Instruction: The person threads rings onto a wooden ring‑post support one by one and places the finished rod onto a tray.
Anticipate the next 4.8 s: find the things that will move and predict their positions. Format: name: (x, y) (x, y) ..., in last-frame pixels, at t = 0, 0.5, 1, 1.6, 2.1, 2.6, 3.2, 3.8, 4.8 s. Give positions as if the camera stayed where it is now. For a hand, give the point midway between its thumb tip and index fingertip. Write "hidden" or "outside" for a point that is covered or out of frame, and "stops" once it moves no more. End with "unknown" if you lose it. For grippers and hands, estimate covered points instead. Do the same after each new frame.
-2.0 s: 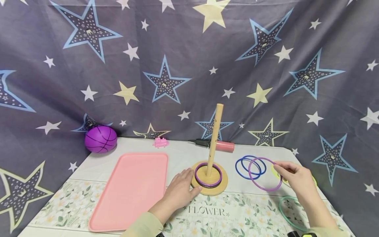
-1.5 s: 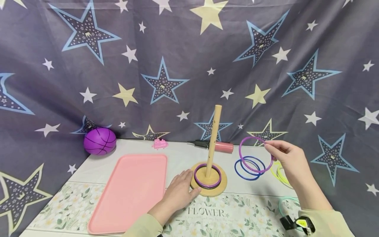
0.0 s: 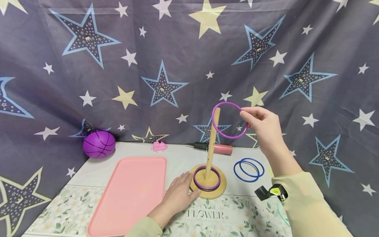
purple plastic ring: (230, 120) (224, 120) (220, 124) (218, 130) (216, 135) (214, 142) (213, 150) (212, 159) (210, 171)
right hand: (235, 112) (230, 112) (227, 117) (224, 123) (223, 128) (220, 135) (219, 142) (218, 152) (215, 163)

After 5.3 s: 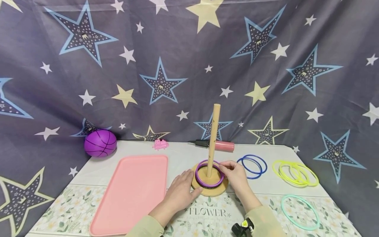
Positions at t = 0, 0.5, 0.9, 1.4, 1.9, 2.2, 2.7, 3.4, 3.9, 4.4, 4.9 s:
right hand: (215, 164) (214, 165) (214, 166) (214, 166) (215, 166) (215, 167) (215, 165) (231, 163) (247, 166) (262, 171) (276, 178)

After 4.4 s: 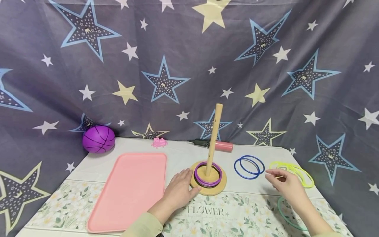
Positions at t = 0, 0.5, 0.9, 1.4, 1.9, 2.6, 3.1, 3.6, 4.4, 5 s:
mint green plastic ring: (297, 213) (297, 213) (297, 213) (297, 213) (297, 213) (297, 213) (298, 214) (297, 212) (289, 195) (279, 168)
right hand: (260, 172) (274, 179) (283, 184) (290, 191) (293, 197) (293, 202) (293, 202) (293, 199) (292, 179) (285, 158)

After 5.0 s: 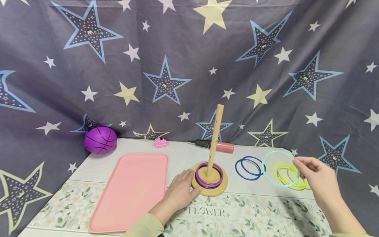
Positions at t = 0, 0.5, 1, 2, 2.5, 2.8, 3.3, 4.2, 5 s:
mint green plastic ring: (280, 169) (267, 149) (256, 136) (232, 119) (227, 119) (224, 121) (221, 129) (215, 144) (214, 152)
right hand: (286, 159) (276, 142) (264, 128) (242, 112) (236, 112) (233, 114) (229, 123) (223, 138) (220, 146)

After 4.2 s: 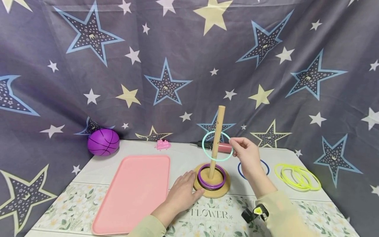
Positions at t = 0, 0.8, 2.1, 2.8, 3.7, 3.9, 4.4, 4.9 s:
mint green plastic ring: (217, 145) (216, 153) (212, 170) (212, 175) stops
right hand: (225, 139) (222, 147) (219, 164) (219, 167) (218, 168) (218, 168) (219, 167) (230, 162)

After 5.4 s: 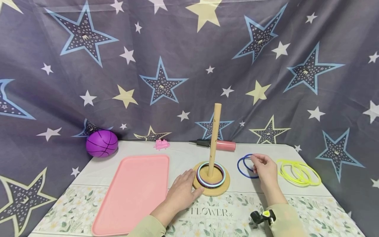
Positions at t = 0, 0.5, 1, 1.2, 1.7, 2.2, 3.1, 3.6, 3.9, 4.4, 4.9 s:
blue plastic ring: (250, 167) (250, 167) (250, 167) (250, 168) (249, 168) (250, 168) (253, 160) (254, 150) (253, 145) (252, 137) (254, 126)
right hand: (248, 155) (259, 160) (259, 163) (258, 164) (257, 166) (257, 165) (261, 157) (262, 148) (262, 142) (262, 135) (265, 123)

